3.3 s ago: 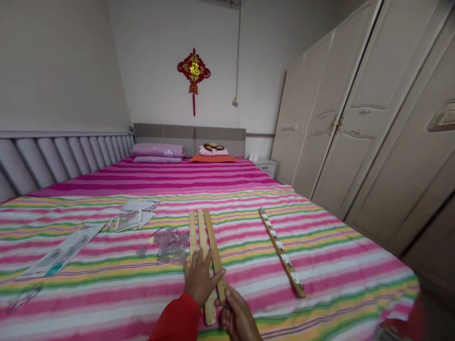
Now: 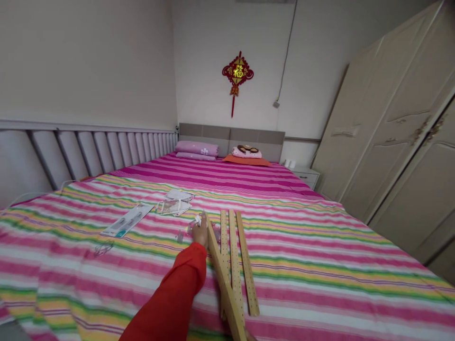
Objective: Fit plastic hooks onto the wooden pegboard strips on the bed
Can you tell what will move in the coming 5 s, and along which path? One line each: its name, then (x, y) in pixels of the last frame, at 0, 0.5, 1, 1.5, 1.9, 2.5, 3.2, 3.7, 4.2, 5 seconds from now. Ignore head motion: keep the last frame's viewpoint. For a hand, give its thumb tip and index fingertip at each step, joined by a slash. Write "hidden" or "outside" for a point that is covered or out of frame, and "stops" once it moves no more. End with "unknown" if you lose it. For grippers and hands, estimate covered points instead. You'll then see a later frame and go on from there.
wooden pegboard strip: (235, 264) (235, 264) (235, 264) (235, 264) (235, 264) (248, 260) (243, 256) (240, 255) (240, 259) (236, 266)
left hand: (207, 213)/(208, 221) (202, 217)/(205, 218) (211, 224)/(207, 220) (251, 277)/(252, 264) (228, 269)/(229, 261) (255, 276)/(253, 262) (250, 276)/(248, 260) (236, 273)/(239, 260) (237, 276)/(240, 261) (228, 280)/(223, 271)

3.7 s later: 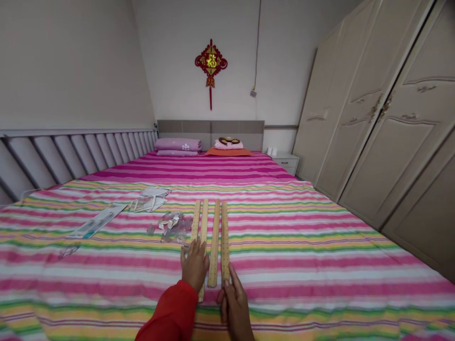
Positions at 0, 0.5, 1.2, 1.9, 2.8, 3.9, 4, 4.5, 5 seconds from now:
small white plastic hook: hidden hidden hidden hidden hidden (172, 223) (172, 224) (166, 229) (190, 257)
left hand: (203, 255)/(207, 243) (204, 257)/(208, 244) (194, 261)/(192, 255) (194, 260)/(192, 249) (186, 252)/(185, 244) (171, 228)/(171, 222) (172, 228)/(171, 224) (169, 232)/(165, 232) (185, 257)/(193, 249)
right hand: (228, 278)/(230, 265) (227, 280)/(230, 265) (228, 279)/(230, 266) (228, 279)/(230, 266) (221, 283)/(228, 268) (227, 283)/(232, 271) (227, 283)/(231, 271) (227, 283)/(231, 271) (235, 285)/(236, 276)

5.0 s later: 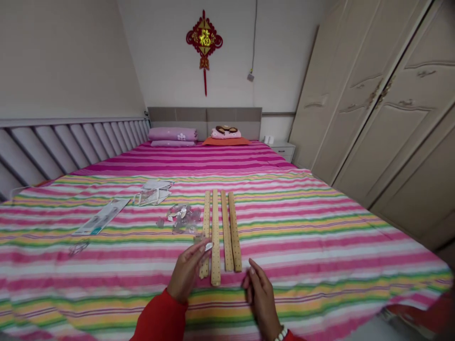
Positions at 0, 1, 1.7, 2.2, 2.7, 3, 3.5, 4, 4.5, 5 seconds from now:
small white plastic hook: (208, 246) (218, 243) (217, 244) (218, 244) (219, 244) (228, 247) (238, 260) (238, 258) (241, 255) (239, 254)
left hand: (204, 247)/(208, 239) (209, 239)/(214, 241) (183, 235)/(195, 261) (218, 246)/(216, 243) (217, 246)/(216, 241) (225, 251)/(228, 242) (234, 265)/(243, 249) (230, 251)/(236, 244) (233, 267)/(237, 258) (233, 267)/(234, 259)
right hand: (252, 268)/(248, 260) (278, 265)/(265, 262) (289, 236)/(285, 267) (256, 249)/(256, 274) (249, 247)/(248, 265) (244, 244)/(243, 248) (243, 263)/(243, 262) (243, 257)/(242, 260) (244, 249)/(235, 248) (238, 245)/(238, 244)

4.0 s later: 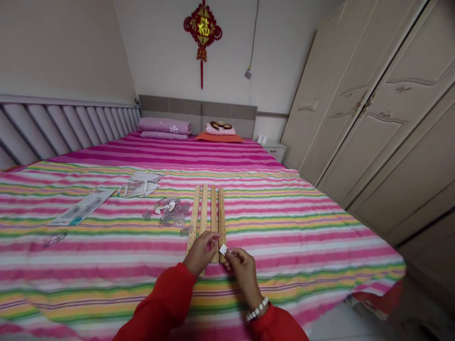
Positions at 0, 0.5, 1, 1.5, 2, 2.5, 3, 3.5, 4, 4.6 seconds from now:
left hand: (215, 244)/(222, 237) (217, 259)/(222, 251) (218, 259)/(219, 251) (218, 260)/(219, 254) (218, 261)/(220, 254) (215, 260)/(220, 250) (220, 263)/(222, 251) (223, 258)/(225, 251) (221, 257)/(227, 250) (221, 257)/(222, 247)
right hand: (227, 249)/(226, 252) (229, 243)/(221, 241) (224, 238)/(224, 237) (226, 237)/(226, 237) (226, 250)/(227, 257) (222, 253)/(224, 259) (230, 248)/(230, 249) (227, 249)/(224, 245) stops

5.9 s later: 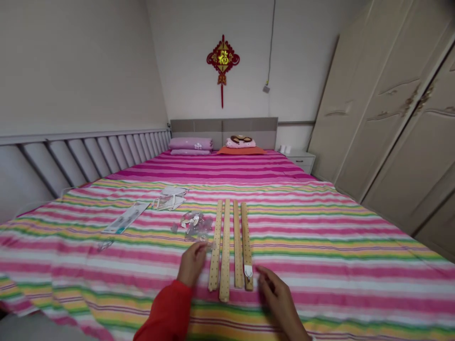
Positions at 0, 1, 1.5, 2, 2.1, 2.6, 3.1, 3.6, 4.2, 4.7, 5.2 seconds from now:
small white plastic hook: hidden (187, 222) (198, 229) (201, 235) (200, 236) (200, 236) (241, 268) (249, 250) stops
left hand: (207, 248)/(209, 244) (189, 224)/(187, 225) (199, 232)/(196, 233) (201, 239)/(200, 238) (199, 236)/(196, 236) (199, 239)/(196, 239) (242, 261)/(238, 262) (252, 249)/(245, 244) (254, 253)/(251, 245) (252, 251)/(247, 250) (250, 258)/(247, 253)
right hand: (260, 276)/(255, 265) (252, 274)/(248, 274) (224, 253)/(224, 246) (197, 244)/(206, 226) (197, 246)/(206, 227) (211, 233)/(209, 231) (240, 262)/(242, 260) (250, 249)/(252, 251) (253, 247)/(254, 247) (251, 251)/(253, 245) (251, 248)/(251, 243)

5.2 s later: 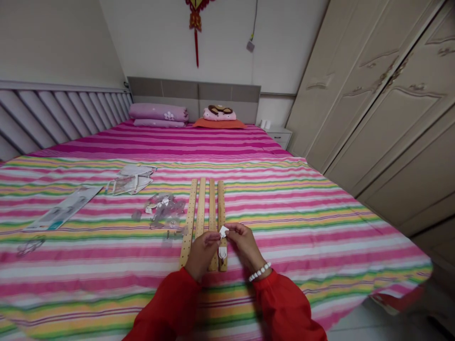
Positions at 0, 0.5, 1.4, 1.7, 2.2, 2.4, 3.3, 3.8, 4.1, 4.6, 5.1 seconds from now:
left hand: (224, 242)/(221, 236) (217, 242)/(221, 237) (214, 245)/(224, 234) (214, 247)/(224, 235) (213, 251)/(224, 235) (213, 251)/(223, 235) (213, 251)/(223, 235) (218, 250)/(225, 235) (215, 251)/(222, 234) (142, 215)/(151, 210) (146, 206)/(142, 208)
right hand: (225, 232)/(225, 226) (225, 230)/(222, 227) (225, 229)/(222, 228) (224, 230)/(222, 229) (227, 228)/(228, 224) (227, 230)/(227, 230) (226, 231)/(222, 229) (220, 233)/(217, 236) (224, 230)/(218, 233) (231, 227)/(227, 224) (232, 228)/(228, 225)

